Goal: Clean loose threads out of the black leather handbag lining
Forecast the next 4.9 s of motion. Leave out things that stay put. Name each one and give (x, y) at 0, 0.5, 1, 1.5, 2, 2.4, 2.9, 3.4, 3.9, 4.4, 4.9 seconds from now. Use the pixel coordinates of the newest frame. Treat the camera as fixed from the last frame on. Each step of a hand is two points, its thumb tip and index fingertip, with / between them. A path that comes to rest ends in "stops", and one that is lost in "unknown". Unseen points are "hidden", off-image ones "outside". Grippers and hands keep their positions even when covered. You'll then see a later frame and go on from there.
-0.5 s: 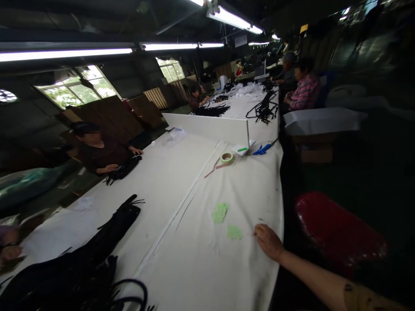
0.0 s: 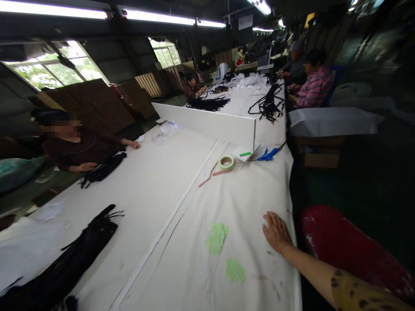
bundle of clear plastic tag fasteners: hidden hidden hidden hidden hidden (201, 266) (204, 263) (221, 252) (219, 244) (233, 242) (229, 246)

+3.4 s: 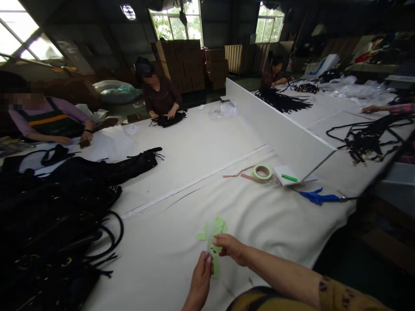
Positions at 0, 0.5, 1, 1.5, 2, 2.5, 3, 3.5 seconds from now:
bundle of clear plastic tag fasteners: (209, 246) (212, 239) (223, 249) (218, 249) (215, 254) (222, 249) (221, 252) (221, 254)
left hand: (212, 256)/(212, 264) (217, 252)/(217, 250) (220, 260)/(220, 270) (220, 259)/(220, 270) (222, 261)/(222, 264) (225, 262)/(223, 267) stops
right hand: (213, 241)/(212, 243) (207, 238)/(208, 243) (230, 199)/(225, 194) (231, 205)/(222, 198) (215, 228)/(209, 223) (219, 221)/(214, 212) (220, 236)/(213, 226) (218, 237)/(209, 229)

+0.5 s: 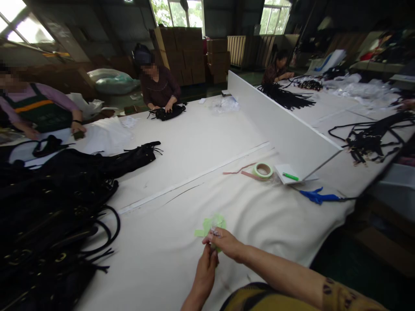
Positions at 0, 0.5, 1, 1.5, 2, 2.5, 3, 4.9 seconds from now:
bundle of clear plastic tag fasteners: (211, 238) (223, 247) (218, 248) (214, 253) (221, 247) (221, 251) (222, 253) hidden
left hand: (216, 250)/(216, 248) (220, 259)/(219, 269) (220, 258)/(219, 268) (221, 259)/(221, 262) (224, 260)/(222, 265) stops
right hand: (207, 237)/(207, 241) (232, 198)/(226, 192) (233, 205)/(224, 197) (216, 228)/(210, 223) (220, 220)/(215, 211) (221, 236)/(214, 225) (219, 237)/(210, 229) unknown

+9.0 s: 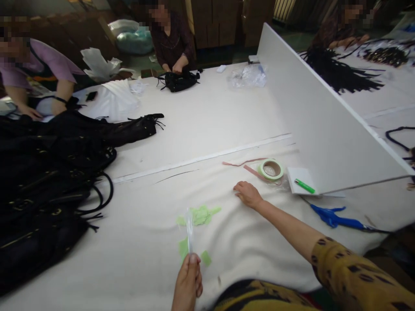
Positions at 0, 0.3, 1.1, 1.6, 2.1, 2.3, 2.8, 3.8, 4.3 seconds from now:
bundle of clear plastic tag fasteners: (190, 240) (182, 244) (202, 239) (166, 258) (166, 262) (179, 250) (197, 243) (192, 261) hidden
left hand: (196, 254)/(199, 263) (189, 252)/(193, 262) (209, 242)/(214, 248) (174, 264)/(180, 274) (176, 266)/(183, 275) (188, 256)/(195, 260) (203, 251)/(210, 259) (196, 270)/(195, 282) unknown
right hand: (237, 194)/(234, 191) (239, 191)/(239, 191) (216, 256)/(221, 261) (204, 231)/(203, 229) (205, 236)/(205, 238) (209, 259)/(209, 265) (211, 272)/(217, 274) (226, 225)/(229, 234) (246, 226)/(246, 234)

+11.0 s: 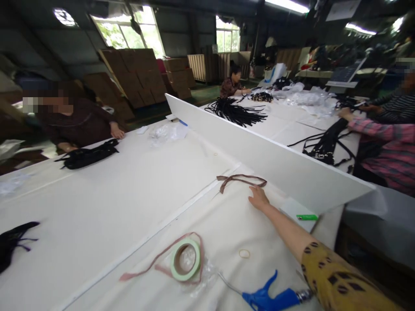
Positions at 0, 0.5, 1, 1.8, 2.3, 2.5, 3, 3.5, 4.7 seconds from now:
roll of light green tape: (185, 259) (185, 259) (185, 259) (186, 261) (217, 227) (244, 203) (251, 203) stops
pink fabric strip: (158, 259) (158, 259) (158, 259) (158, 259) (193, 228) (219, 196) (227, 202) stops
clear plastic wrapper: (205, 282) (205, 282) (205, 282) (205, 282) (219, 246) (232, 238) (262, 220) stops
small rubber band: (244, 253) (244, 254) (243, 254) (238, 197) (238, 197) hidden hidden hidden hidden
right hand: (250, 198)/(249, 190) (239, 253)/(235, 245) (245, 256)/(245, 258) (205, 287)/(184, 275) (225, 239)/(223, 240) (249, 214)/(245, 213) outside outside unknown

